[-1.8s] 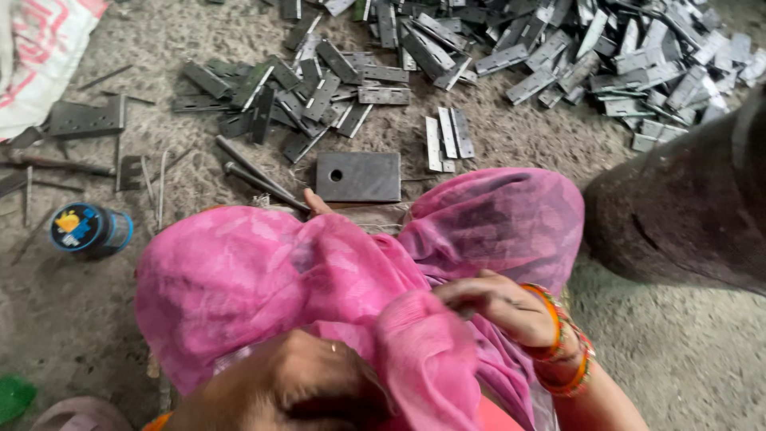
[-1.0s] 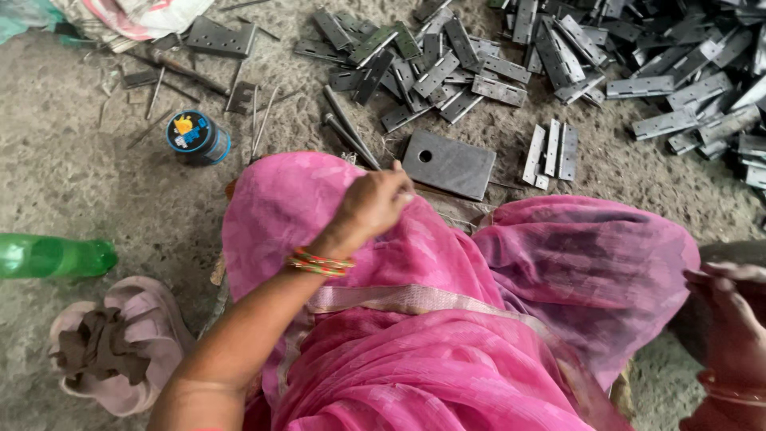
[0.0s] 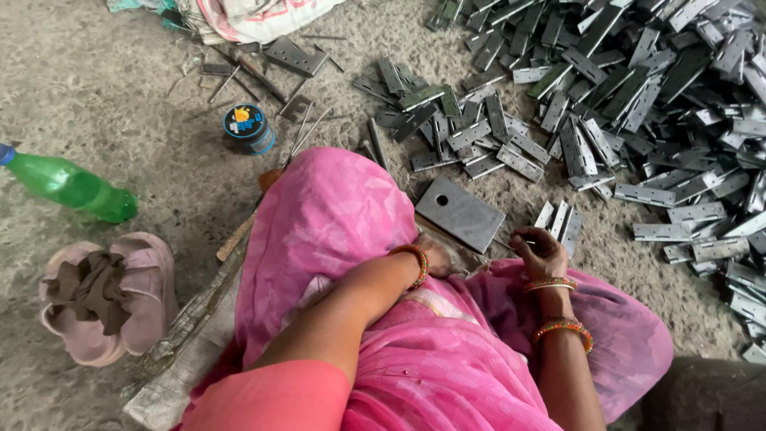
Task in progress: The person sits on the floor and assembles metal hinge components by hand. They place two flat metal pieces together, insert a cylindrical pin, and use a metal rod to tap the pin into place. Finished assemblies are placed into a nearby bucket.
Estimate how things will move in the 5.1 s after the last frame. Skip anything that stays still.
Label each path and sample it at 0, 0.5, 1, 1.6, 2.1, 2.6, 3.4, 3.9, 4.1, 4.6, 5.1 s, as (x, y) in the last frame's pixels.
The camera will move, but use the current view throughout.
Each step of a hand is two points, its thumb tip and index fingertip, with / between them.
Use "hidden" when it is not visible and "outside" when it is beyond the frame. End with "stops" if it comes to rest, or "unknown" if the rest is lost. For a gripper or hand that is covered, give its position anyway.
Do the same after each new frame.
steel butt hinge: hidden hidden hidden hidden hidden hidden (453, 213) (473, 155) (471, 98) (452, 212) (460, 148)
left hand: (459, 270)/(449, 264) (475, 263)/(455, 257) (450, 271)/(440, 265) (456, 272)/(454, 268) (440, 242)/(439, 241) (475, 183)/(465, 164) (451, 218)/(445, 213) (460, 173)/(455, 167) (467, 131)/(458, 116) (441, 225)/(437, 215) (469, 170)/(463, 156)
right hand: (511, 229)/(513, 221) (521, 220)/(523, 212) (511, 217)/(511, 205) (522, 208)/(521, 202) (509, 195)/(514, 189) (517, 198)/(522, 190) (516, 196)/(523, 188) (518, 195)/(526, 184) (518, 199)/(526, 188) (502, 203)/(506, 195) (501, 202)/(504, 194)

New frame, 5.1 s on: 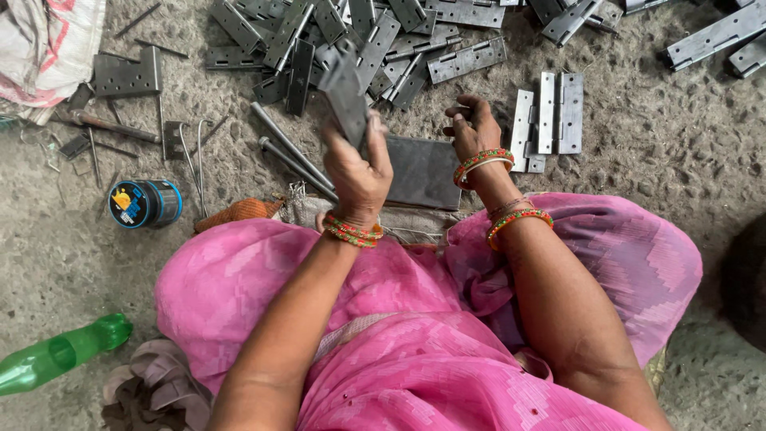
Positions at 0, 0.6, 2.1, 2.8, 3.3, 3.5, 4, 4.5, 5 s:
long steel bolt rod with head: (300, 170) (300, 170) (304, 170) (285, 81) (379, 132) (362, 86) (367, 146) (301, 96) (395, 150)
steel butt hinge: (345, 102) (423, 159) (417, 117) (410, 128) (409, 132) (407, 132) (408, 137) (419, 148) (424, 151)
left hand: (374, 122)/(355, 110) (427, 186)/(413, 174) (323, 170)/(297, 165) (323, 132)/(289, 104) (370, 163)/(365, 139) (363, 140)/(349, 107) (367, 171)/(364, 155) (342, 160)/(325, 141) (395, 167)/(383, 175)
right hand: (455, 107)/(457, 88) (408, 148)/(415, 166) (418, 136)/(410, 97) (413, 123)/(410, 106) (412, 127)/(409, 113) (413, 130)/(410, 115) (416, 132)/(412, 119) (427, 153)/(435, 141) (426, 147)/(432, 137)

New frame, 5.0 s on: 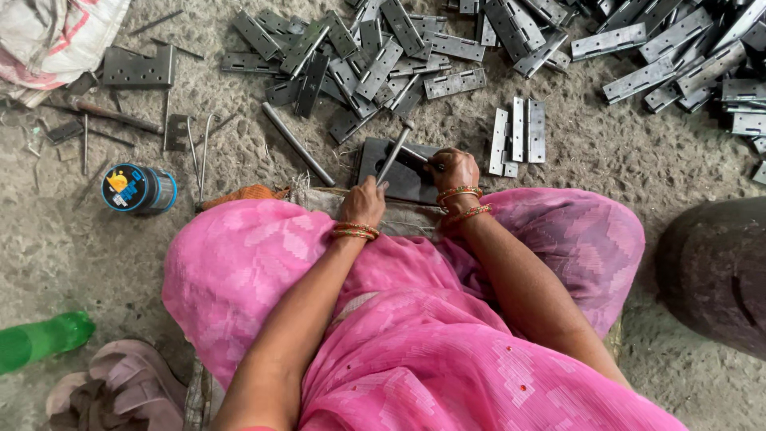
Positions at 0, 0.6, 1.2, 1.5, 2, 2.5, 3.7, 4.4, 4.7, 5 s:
long steel bolt rod with head: (393, 156) (399, 164) (403, 169) (391, 153) (399, 164) (388, 141) (402, 157) (377, 169) (368, 133) (222, 62)
steel butt hinge: (415, 160) (409, 165) (410, 169) (412, 165) (408, 165) (432, 164) (440, 163) (434, 158) (418, 152) (415, 153)
left hand: (388, 175)/(375, 183) (391, 186)/(381, 193) (393, 187)/(383, 193) (388, 180)/(376, 189) (391, 185)/(378, 192) (377, 172)/(372, 165) (383, 182)/(379, 174) (371, 186)/(366, 183) (363, 164)/(355, 151) (313, 154)/(303, 120)
right hand: (417, 157)/(423, 150) (418, 163)/(423, 155) (425, 166)/(425, 159) (417, 172)/(427, 150) (411, 177)/(428, 137) (426, 172)/(460, 157) (435, 170)/(463, 172) (417, 148)/(425, 141) (407, 150)/(413, 142) (402, 152)/(403, 143)

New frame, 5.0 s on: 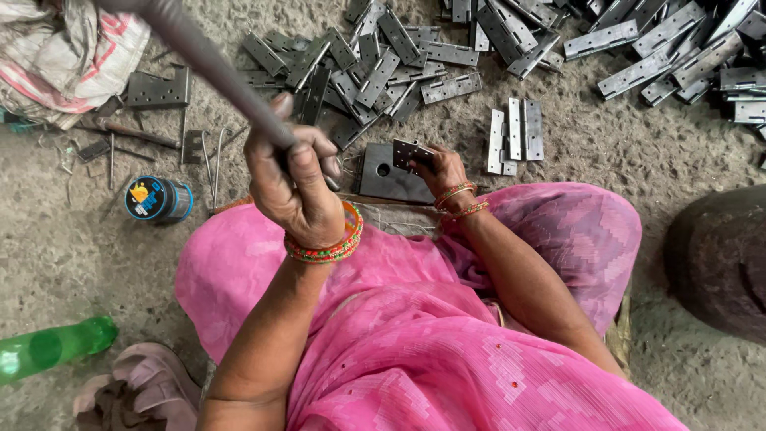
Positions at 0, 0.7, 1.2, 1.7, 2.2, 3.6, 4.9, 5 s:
long steel bolt rod with head: (221, 74) (249, 50) (408, 161) (286, 137) (308, 83) (312, 147) (299, 160) (299, 160)
steel butt hinge: (414, 157) (411, 159) (414, 156) (406, 159) (407, 162) (422, 148) (489, 93) (489, 93)
left hand: (307, 155)/(297, 124) (279, 120)/(270, 92) (392, 191)/(386, 175) (325, 174)/(318, 146) (317, 148)/(313, 131) (320, 169)/(327, 171) (342, 155)/(336, 146) (351, 144)/(342, 133)
right hand: (402, 157)/(403, 148) (400, 157)/(403, 150) (408, 159)/(406, 152) (400, 162)/(401, 149) (402, 162)/(397, 144) (421, 140)/(431, 113) (443, 125)/(443, 115) (440, 123)/(442, 113)

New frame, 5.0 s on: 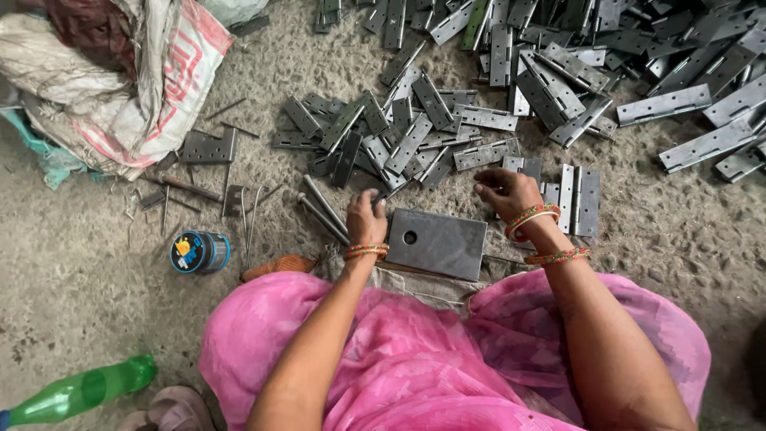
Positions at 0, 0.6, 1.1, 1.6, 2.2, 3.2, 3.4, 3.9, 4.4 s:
steel butt hinge: (408, 144) (407, 159) (398, 203) (422, 231) (407, 212) (451, 215) (444, 214) (440, 224) (433, 230)
left hand: (383, 198)/(375, 188) (407, 183)/(388, 162) (395, 208)/(399, 206) (400, 249)/(408, 229) (400, 233)/(389, 223) (429, 225)/(437, 223) (424, 228)/(431, 222) (413, 221)/(421, 231) (406, 227)/(417, 226)
right hand: (476, 185)/(478, 172) (474, 184)/(475, 174) (474, 189)/(474, 179) (484, 180)/(484, 171) (481, 184)/(479, 175) (443, 203)/(448, 201) (440, 208)/(440, 192) (446, 220)/(439, 205) (441, 227)/(431, 202)

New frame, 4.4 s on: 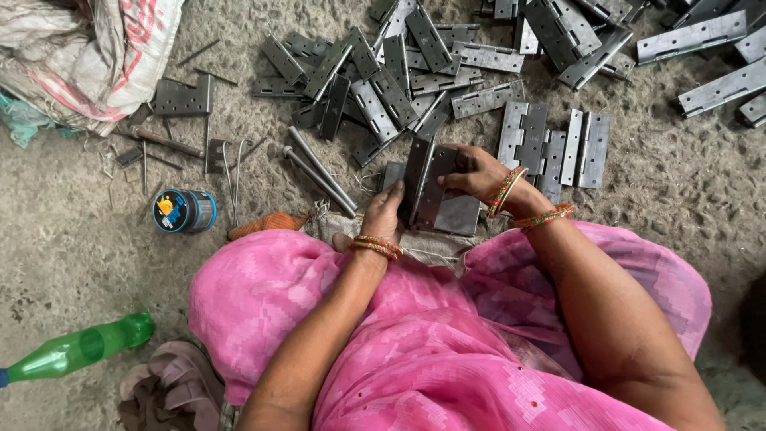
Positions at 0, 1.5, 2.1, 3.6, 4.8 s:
long steel bolt rod with head: (320, 183) (320, 183) (318, 181) (332, 172) (394, 147)
steel butt hinge: (429, 182) (433, 169) (446, 169) stops
left hand: (400, 181)/(413, 179) (426, 166)/(417, 138) (332, 179)/(317, 174) (354, 202)/(341, 172) (387, 179)/(384, 162)
right hand: (437, 179)/(427, 153) (446, 180)/(445, 171) (439, 173)/(438, 163) (437, 170)/(432, 149) (437, 171)/(430, 152)

